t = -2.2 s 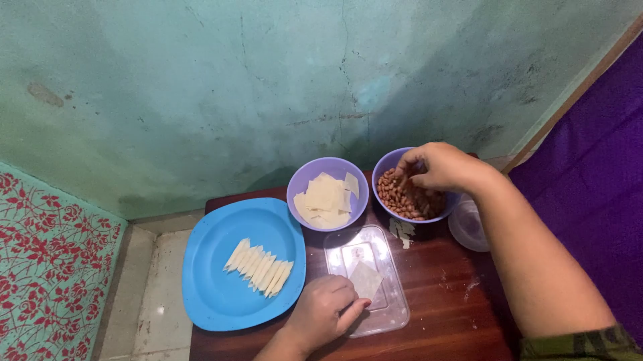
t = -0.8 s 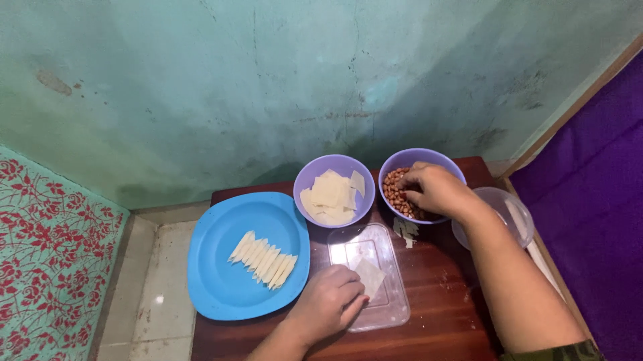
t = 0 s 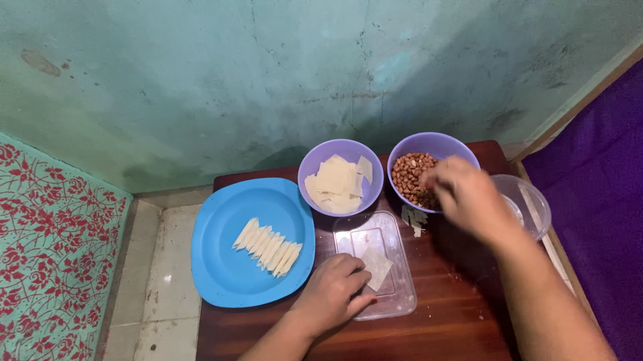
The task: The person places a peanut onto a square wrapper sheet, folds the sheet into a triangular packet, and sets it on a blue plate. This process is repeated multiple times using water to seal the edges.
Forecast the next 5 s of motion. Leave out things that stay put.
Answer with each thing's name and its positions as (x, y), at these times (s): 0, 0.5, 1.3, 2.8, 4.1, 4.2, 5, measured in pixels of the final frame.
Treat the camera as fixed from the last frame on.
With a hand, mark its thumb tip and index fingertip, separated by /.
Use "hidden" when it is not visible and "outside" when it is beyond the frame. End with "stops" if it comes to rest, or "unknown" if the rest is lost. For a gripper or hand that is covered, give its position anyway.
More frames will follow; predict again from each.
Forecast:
pinch of brown peanuts: (425, 182) (408, 219) (381, 279) hidden hidden hidden hidden
left hand: (376, 298)/(367, 281) (378, 297)/(367, 289) (373, 295)/(367, 285) (376, 288)/(371, 285) stops
right hand: (436, 189)/(424, 185) (386, 285)/(378, 278) (388, 278)/(381, 274) (386, 291)/(377, 279) (386, 284)/(380, 278) (384, 288)/(380, 279) (384, 285)/(382, 283)

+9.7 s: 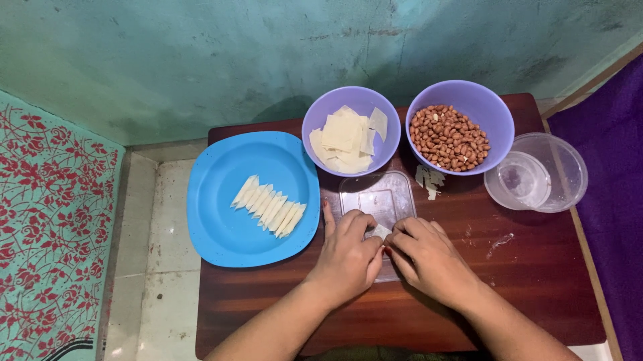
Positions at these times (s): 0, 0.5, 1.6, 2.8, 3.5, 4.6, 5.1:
right hand: (390, 252)/(389, 245) (391, 251)/(390, 243) (391, 248)/(382, 233) (386, 248)/(383, 236) (413, 250)/(403, 231) (452, 239)/(429, 221) (403, 256)/(384, 230)

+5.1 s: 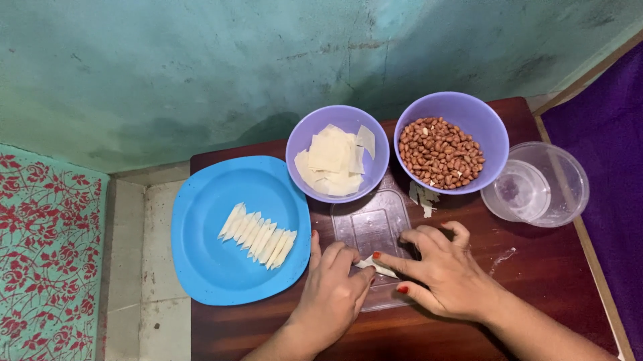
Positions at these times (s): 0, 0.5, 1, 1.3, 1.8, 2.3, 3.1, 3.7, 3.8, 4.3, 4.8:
right hand: (399, 286)/(379, 256) (397, 283)/(378, 256) (394, 283)/(374, 258) (396, 284)/(378, 259) (404, 286)/(385, 263) (395, 287)/(373, 256) (397, 288)/(376, 256) (388, 277)/(391, 268) (388, 278)/(390, 270) (384, 268)/(388, 269) (385, 265)/(385, 265)

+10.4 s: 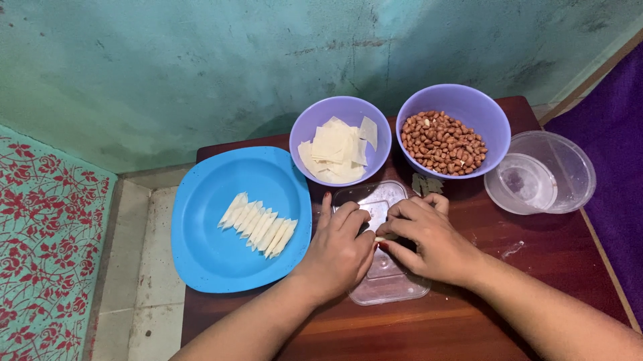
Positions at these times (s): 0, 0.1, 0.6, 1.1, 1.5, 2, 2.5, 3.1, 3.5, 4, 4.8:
square pale wrapper sheet: (379, 239) (378, 239) (377, 238) (378, 237) (379, 238) (384, 238) (384, 242) (366, 238) (226, 188) (225, 199) (225, 203)
left hand: (376, 242)/(366, 241) (373, 241)/(365, 239) (374, 239)/(368, 237) (374, 240)/(369, 236) (376, 241)/(370, 237) (380, 243)/(376, 238) (382, 247)/(385, 243) (358, 242)/(361, 237) (220, 198)/(223, 194) (214, 205)/(223, 203) (213, 204)/(224, 204)

